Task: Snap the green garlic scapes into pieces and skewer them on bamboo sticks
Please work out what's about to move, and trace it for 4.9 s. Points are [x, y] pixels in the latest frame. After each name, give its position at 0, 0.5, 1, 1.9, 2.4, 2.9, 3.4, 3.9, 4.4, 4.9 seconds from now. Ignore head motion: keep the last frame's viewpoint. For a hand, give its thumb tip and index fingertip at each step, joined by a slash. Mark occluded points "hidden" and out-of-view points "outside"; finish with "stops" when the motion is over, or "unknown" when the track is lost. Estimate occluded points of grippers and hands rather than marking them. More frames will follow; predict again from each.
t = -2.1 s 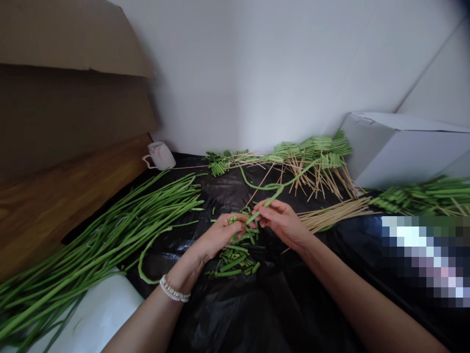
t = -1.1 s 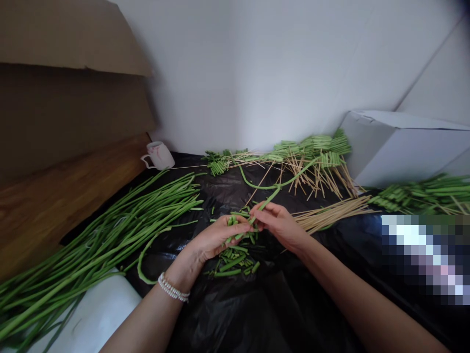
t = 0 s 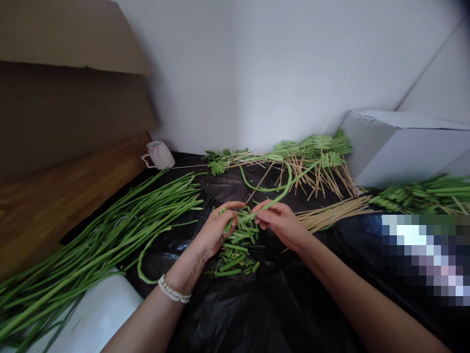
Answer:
green garlic scape: [278, 199] [274, 201] [281, 198] [279, 195] [266, 194] [259, 201] [262, 207] [261, 209] [260, 215] [259, 207]
left hand: [240, 214]/[244, 208] [255, 226]/[250, 230] [253, 226]/[257, 230] [239, 213]/[243, 209] [255, 223]/[254, 234] [256, 227]/[252, 234] [249, 229]/[255, 230] [246, 215]/[248, 218] [253, 228]/[250, 234] [249, 216]/[247, 221]
right hand: [257, 214]/[254, 214] [257, 212]/[255, 214] [254, 212]/[254, 215] [259, 207]/[258, 210] [258, 207]/[258, 211] [253, 213]/[256, 221] [256, 210]/[256, 214] [258, 213]/[255, 215] [262, 206]/[260, 209] [258, 209]/[258, 210]

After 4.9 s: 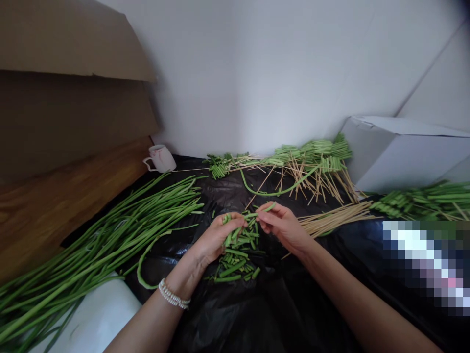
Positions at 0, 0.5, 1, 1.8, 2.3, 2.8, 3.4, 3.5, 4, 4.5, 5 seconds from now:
green garlic scape: [258, 213] [251, 225] [251, 226] [242, 219] [246, 222] hidden hidden hidden hidden hidden hidden
long curved green garlic scape: [282, 192] [282, 192] [282, 192] [282, 192] [282, 192] [282, 192] [282, 192] [280, 194] [267, 222] [288, 197] [266, 184]
left hand: [249, 222]/[247, 227] [238, 214]/[235, 220] [253, 234]/[247, 236] [237, 210]/[243, 217] [250, 225]/[245, 226] [239, 216]/[234, 218] [251, 229]/[249, 222] [256, 239]/[254, 225] [240, 225]/[246, 218] [221, 208]/[223, 205] [223, 207]/[221, 202]
right hand: [258, 215]/[257, 215] [249, 229]/[248, 226] [257, 220]/[256, 222] [252, 222]/[243, 220] [255, 226]/[251, 230] [276, 199]/[274, 203] [286, 195]/[293, 189] [285, 194]/[289, 190] [276, 206]/[271, 212] [304, 180]/[299, 186] [286, 192]/[283, 187]

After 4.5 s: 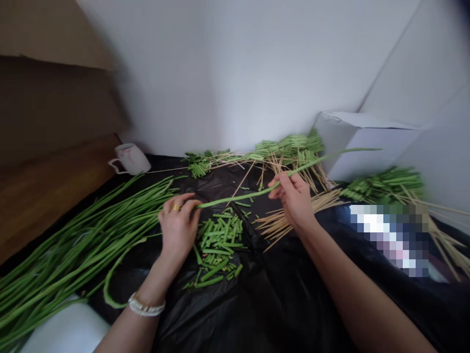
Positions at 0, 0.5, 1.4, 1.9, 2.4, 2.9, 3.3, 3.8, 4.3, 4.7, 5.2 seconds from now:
long curved green garlic scape: [264, 191] [245, 180] [246, 178] [247, 178] [248, 177] [247, 178] [246, 177] [263, 184] [270, 182] [273, 179] [276, 181]
left hand: [200, 208]/[203, 206] [203, 207]/[201, 203] [205, 208]/[201, 203] [205, 208]/[201, 204] [206, 208]/[202, 204] [206, 208]/[202, 204] [207, 209]/[203, 205] [221, 222]/[222, 213] [221, 220]/[221, 211] [213, 213]/[218, 209] [223, 221]/[223, 220]
right hand: [280, 174]/[277, 180] [265, 187]/[263, 182] [361, 268]/[354, 252] [369, 278]/[377, 257] [369, 264]/[360, 248] [379, 272]/[376, 265] [362, 249]/[362, 248] [221, 206]/[216, 202] [234, 206]/[233, 206] [237, 209]/[236, 210] [234, 208]/[232, 209]

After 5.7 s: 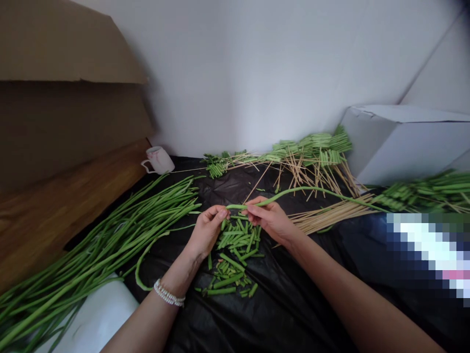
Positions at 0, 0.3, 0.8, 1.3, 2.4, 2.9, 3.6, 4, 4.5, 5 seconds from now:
long curved green garlic scape: [297, 189] [296, 194] [295, 195] [295, 193] [305, 190] [292, 194] [288, 203] [288, 215] [299, 198] [283, 198]
left hand: [228, 211]/[228, 216] [210, 200]/[211, 204] [240, 225]/[241, 227] [239, 224]/[234, 226] [222, 212]/[222, 217] [238, 224]/[232, 233] [227, 222]/[239, 223] [223, 215]/[229, 206] [214, 219]/[220, 206] [240, 226]/[238, 230]
right hand: [247, 208]/[247, 208] [243, 213]/[243, 214] [240, 221]/[240, 222] [245, 212]/[246, 212] [262, 190]/[262, 205] [244, 207]/[246, 214] [241, 213]/[238, 216] [238, 217]/[234, 216] [259, 193]/[257, 204] [238, 216]/[242, 222]

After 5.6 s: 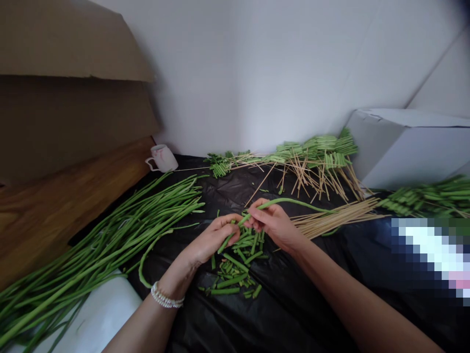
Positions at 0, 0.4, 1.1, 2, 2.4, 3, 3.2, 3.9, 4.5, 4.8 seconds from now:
long curved green garlic scape: [279, 200] [284, 217] [290, 197] [270, 201] [270, 201] [298, 199] [272, 201] [268, 203] [283, 203] [282, 208]
left hand: [241, 227]/[250, 228] [239, 225]/[240, 231] [237, 238]/[253, 217] [244, 228]/[248, 233] [242, 231]/[249, 235] [238, 222]/[243, 221] [227, 214]/[232, 206] [244, 225]/[238, 232] [241, 225]/[242, 230] [237, 216]/[238, 218]
right hand: [249, 210]/[252, 214] [241, 226]/[241, 224] [260, 198]/[260, 213] [251, 208]/[255, 213] [245, 216]/[249, 222] [245, 220]/[246, 220] [255, 205]/[257, 211] [250, 210]/[251, 215] [245, 219]/[243, 218] [245, 219]/[243, 217]

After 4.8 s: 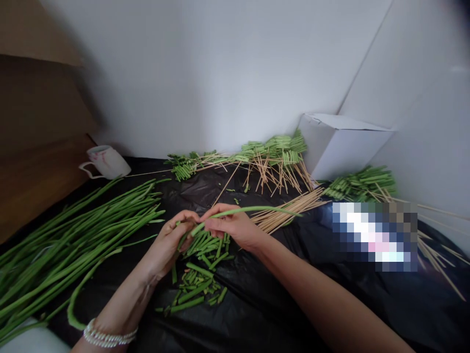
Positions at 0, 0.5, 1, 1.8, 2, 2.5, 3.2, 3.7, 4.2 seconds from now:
long curved green garlic scape: [242, 209] [233, 202] [228, 201] [227, 225] [229, 208] [221, 204] [213, 215] [199, 233] [208, 219]
left hand: [197, 222]/[199, 224] [202, 229]/[198, 240] [206, 235]/[210, 237] [195, 228]/[198, 231] [193, 218]/[197, 224] [203, 234]/[203, 240] [202, 238]/[207, 242] [204, 237]/[202, 243] [200, 235]/[202, 242]
right hand: [202, 225]/[202, 223] [201, 228]/[202, 229] [208, 214]/[209, 217] [196, 235]/[194, 230] [207, 219]/[203, 218] [202, 225]/[202, 229] [205, 221]/[204, 224] [200, 231]/[200, 236] [199, 231]/[198, 227]

